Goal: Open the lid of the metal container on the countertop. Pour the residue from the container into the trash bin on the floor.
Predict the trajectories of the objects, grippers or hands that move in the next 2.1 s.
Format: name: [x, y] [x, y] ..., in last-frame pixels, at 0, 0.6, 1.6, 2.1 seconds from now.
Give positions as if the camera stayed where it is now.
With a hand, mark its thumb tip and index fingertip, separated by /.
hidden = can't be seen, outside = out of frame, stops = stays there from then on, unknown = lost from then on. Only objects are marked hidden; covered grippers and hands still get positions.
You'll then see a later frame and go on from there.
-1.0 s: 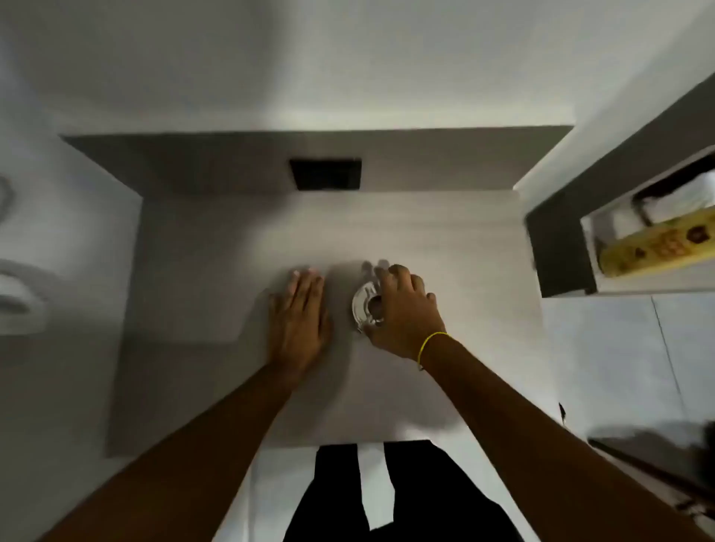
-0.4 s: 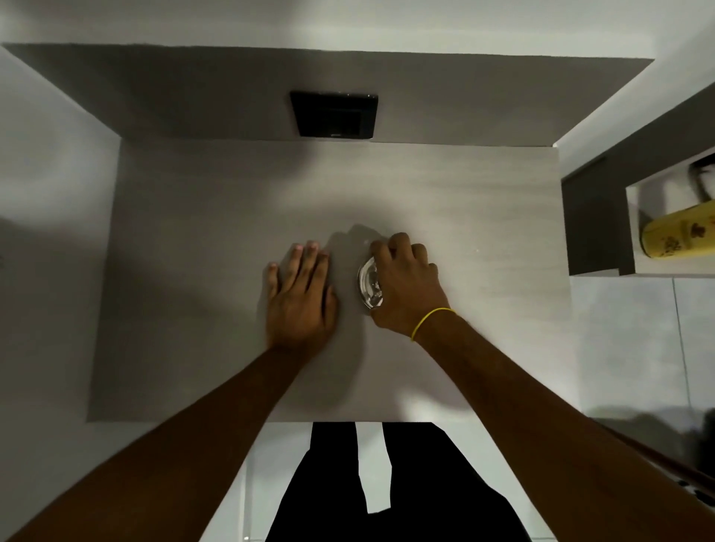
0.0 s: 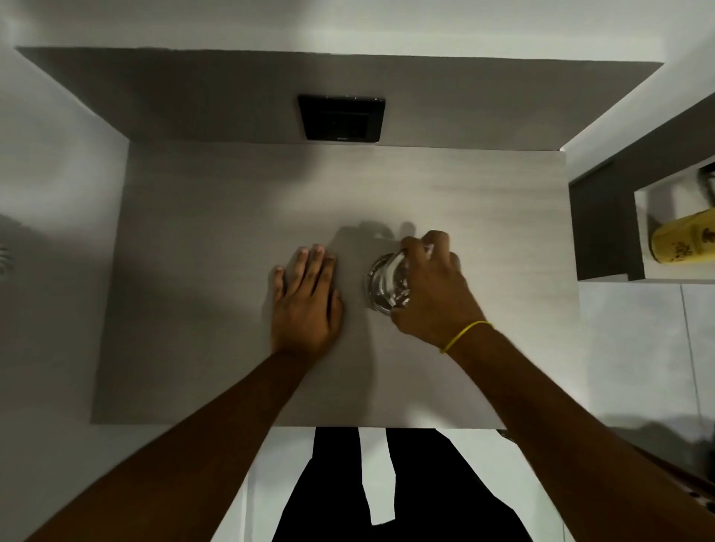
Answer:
round metal lid with center hole: [411, 275] [467, 268] stops
round metal container bowl: [392, 285] [392, 285] [564, 347] [641, 438]
left hand: [333, 288]/[325, 253] [331, 289]/[324, 254] [499, 412]/[525, 390] [540, 403]/[567, 391]
right hand: [397, 314]/[404, 249] [448, 299]/[471, 245] [580, 374]/[599, 350] [645, 452]/[677, 440]

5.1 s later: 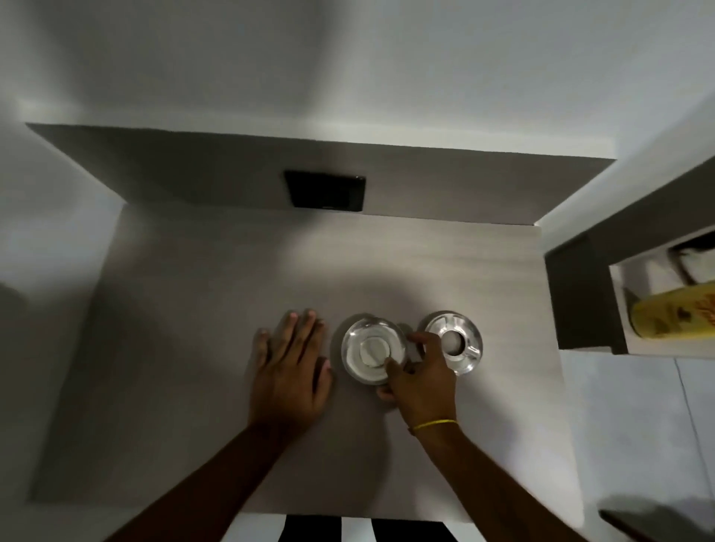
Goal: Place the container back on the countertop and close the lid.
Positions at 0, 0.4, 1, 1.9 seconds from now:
round metal lid with center hole: [452, 343] [448, 338] [446, 340] [371, 350]
right hand: [390, 366]/[405, 342] [427, 343]/[431, 329] [408, 370]/[431, 309] [347, 384]/[349, 325]

